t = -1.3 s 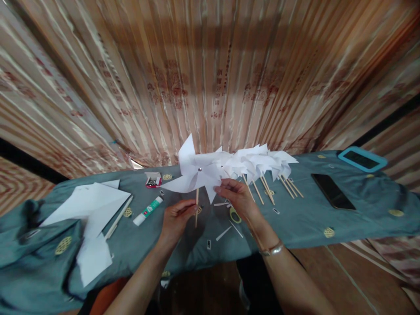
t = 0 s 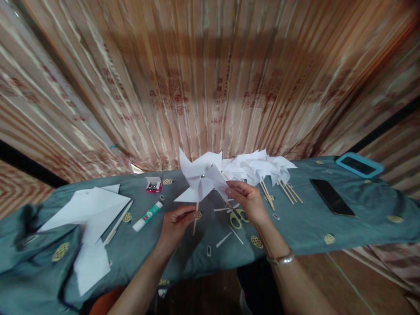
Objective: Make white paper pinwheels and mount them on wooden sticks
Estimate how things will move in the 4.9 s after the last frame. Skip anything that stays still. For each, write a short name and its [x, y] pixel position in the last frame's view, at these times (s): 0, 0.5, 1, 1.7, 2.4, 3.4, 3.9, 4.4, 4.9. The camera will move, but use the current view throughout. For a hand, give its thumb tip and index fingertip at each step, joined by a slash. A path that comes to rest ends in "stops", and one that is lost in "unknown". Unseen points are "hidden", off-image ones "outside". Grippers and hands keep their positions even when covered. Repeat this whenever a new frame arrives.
right hand: [226, 190]/[226, 185] [212, 201]/[213, 201] [203, 212]/[201, 210] [223, 188]/[224, 177] [214, 199]/[215, 189] [219, 189]/[217, 192] [218, 191]/[217, 195] [227, 186]/[225, 187] [218, 192]/[217, 195]

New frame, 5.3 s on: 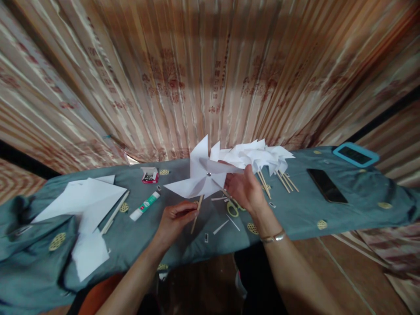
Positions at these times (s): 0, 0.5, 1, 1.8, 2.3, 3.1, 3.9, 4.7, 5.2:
white paper pinwheel on a wooden stick: [209, 173] [217, 188] [219, 189] [221, 189] [214, 178] [197, 162] [201, 166] [212, 179] [220, 187]
left hand: [199, 212]/[200, 208] [193, 216]/[196, 214] [192, 217]/[196, 216] [195, 217]/[199, 216] [193, 213]/[195, 211] [195, 205]/[193, 201] [199, 204]/[200, 204] [199, 209]/[200, 219] [205, 214]/[205, 228]
right hand: [249, 164]/[222, 166] [258, 168]/[238, 157] [229, 188]/[224, 167] [225, 180]/[224, 168] [247, 165]/[248, 154] [210, 186]/[213, 180] [201, 192]/[207, 192] [238, 169]/[235, 161] [225, 182]/[223, 165]

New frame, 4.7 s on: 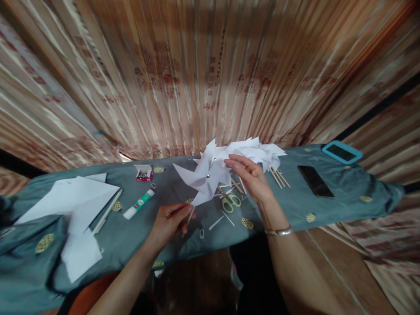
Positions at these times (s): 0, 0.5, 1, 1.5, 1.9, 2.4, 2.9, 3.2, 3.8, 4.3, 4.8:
white paper pinwheel on a wooden stick: [207, 176] [216, 184] [212, 178] [202, 172] [196, 167] [194, 166] [199, 169] [196, 167] [193, 167] [200, 170] [195, 168]
left hand: [194, 205]/[195, 215] [201, 210]/[201, 225] [201, 216]/[201, 216] [198, 210]/[196, 208] [194, 206]/[192, 204] stops
right hand: [233, 165]/[230, 158] [220, 178]/[219, 162] [216, 177]/[217, 161] [208, 173]/[207, 169] [207, 179]/[205, 173] [204, 182]/[203, 182] [217, 168]/[216, 162] [215, 171]/[215, 167] [212, 175]/[212, 174] [214, 172]/[213, 170] [206, 179]/[206, 180]

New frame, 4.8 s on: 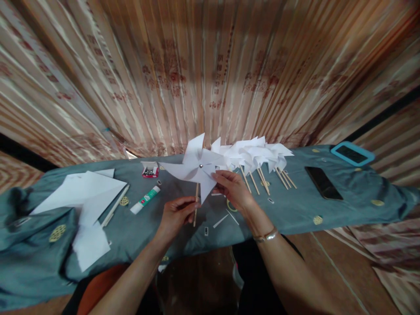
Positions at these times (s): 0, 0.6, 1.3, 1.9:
right hand: [213, 176]/[212, 178] [204, 185]/[201, 193] [223, 173]/[221, 169] [214, 178]/[214, 177]

